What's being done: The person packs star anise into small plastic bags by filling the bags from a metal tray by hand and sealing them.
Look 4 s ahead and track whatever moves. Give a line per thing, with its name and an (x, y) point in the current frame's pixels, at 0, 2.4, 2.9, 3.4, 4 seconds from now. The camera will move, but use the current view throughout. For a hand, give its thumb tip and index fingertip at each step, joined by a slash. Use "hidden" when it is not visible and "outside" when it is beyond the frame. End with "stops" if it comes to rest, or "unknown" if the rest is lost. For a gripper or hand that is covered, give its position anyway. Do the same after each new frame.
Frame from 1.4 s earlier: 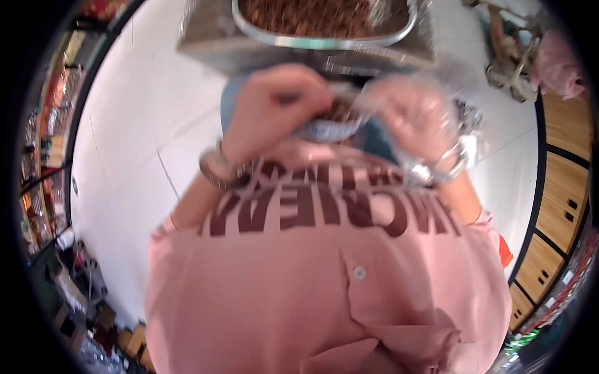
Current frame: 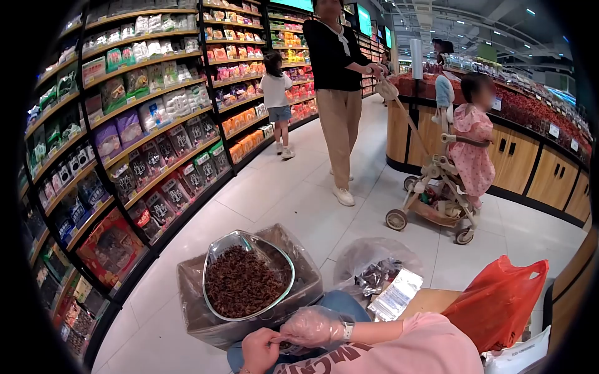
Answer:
small clear plastic bag of star anise: (292, 348) hidden hidden hidden (307, 356)

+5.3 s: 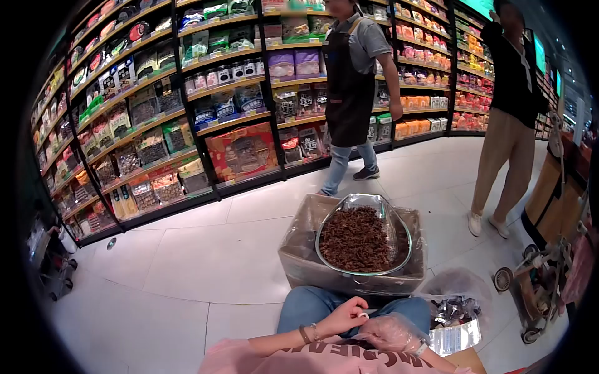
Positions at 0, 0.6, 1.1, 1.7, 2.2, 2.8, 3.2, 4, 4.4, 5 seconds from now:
small white earbud: (363, 315) (354, 323) (357, 319) (354, 314) (355, 322) (351, 317) stops
left hand: (366, 319)/(367, 309) (360, 314)/(371, 307) (357, 317)/(367, 312) (354, 310)/(361, 302) (355, 317)/(363, 308) (355, 324)/(358, 318) (350, 328)/(345, 326) stops
right hand: (366, 336)/(360, 336) (361, 336)/(363, 336) (359, 333)/(361, 335) (358, 333)/(359, 337) (357, 338)/(349, 336) (361, 329)/(358, 326) (369, 323)/(365, 321) (357, 334)/(359, 330) (360, 335)/(356, 333) (372, 329)/(375, 328)

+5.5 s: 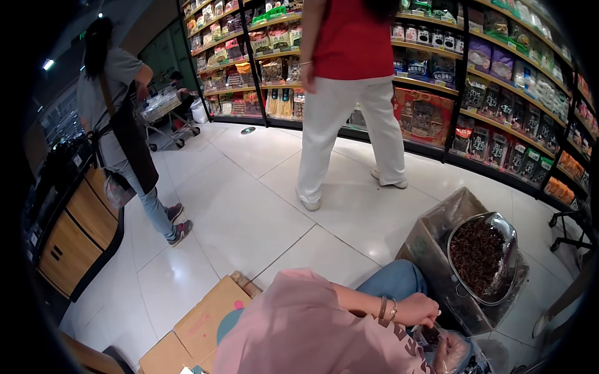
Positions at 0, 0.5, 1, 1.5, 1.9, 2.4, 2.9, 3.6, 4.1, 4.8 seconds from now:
small clear plastic bag of star anise: (430, 335) (430, 334) (432, 333) (425, 339) (425, 341) (422, 344) (423, 347) (424, 348) stops
left hand: (428, 327)/(426, 321) (427, 325)/(425, 319) (432, 320)/(430, 317) (428, 332)/(425, 327) (426, 336)/(424, 329) (425, 342)/(424, 332) stops
right hand: (444, 337)/(441, 340) (444, 338)/(440, 338) (449, 337)/(445, 337) (432, 333)/(433, 332) (435, 335)/(433, 335) (429, 332)/(431, 335) (431, 331)/(432, 336) (435, 336)/(433, 337) stops

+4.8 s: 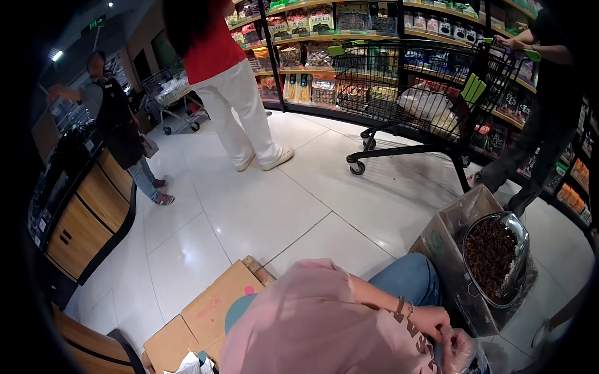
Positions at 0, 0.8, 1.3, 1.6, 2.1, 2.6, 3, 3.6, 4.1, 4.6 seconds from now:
small clear plastic bag of star anise: (437, 348) (434, 348) (435, 347) (435, 347) (434, 347) (436, 346) (434, 336) (430, 321) (433, 304) (425, 316)
small white earbud: hidden hidden hidden hidden (449, 327) (448, 317) (446, 309) (444, 295) (446, 271) (446, 286)
left hand: (432, 343)/(436, 334) (432, 345)/(435, 333) (434, 342)/(435, 331) (435, 342)/(435, 331) (434, 342)/(434, 330) (435, 341)/(436, 330) (436, 333)/(436, 323) (434, 314)/(430, 307) (441, 292)/(433, 286) (437, 306)/(431, 298)
right hand: (449, 334)/(448, 334) (446, 334)/(443, 337) (445, 335)/(444, 337) (443, 333)/(443, 333) (445, 336)/(444, 334) (445, 336)/(442, 334) (448, 322)/(446, 326) (438, 311)/(441, 313) (450, 309)/(450, 309) (439, 303)/(439, 303)

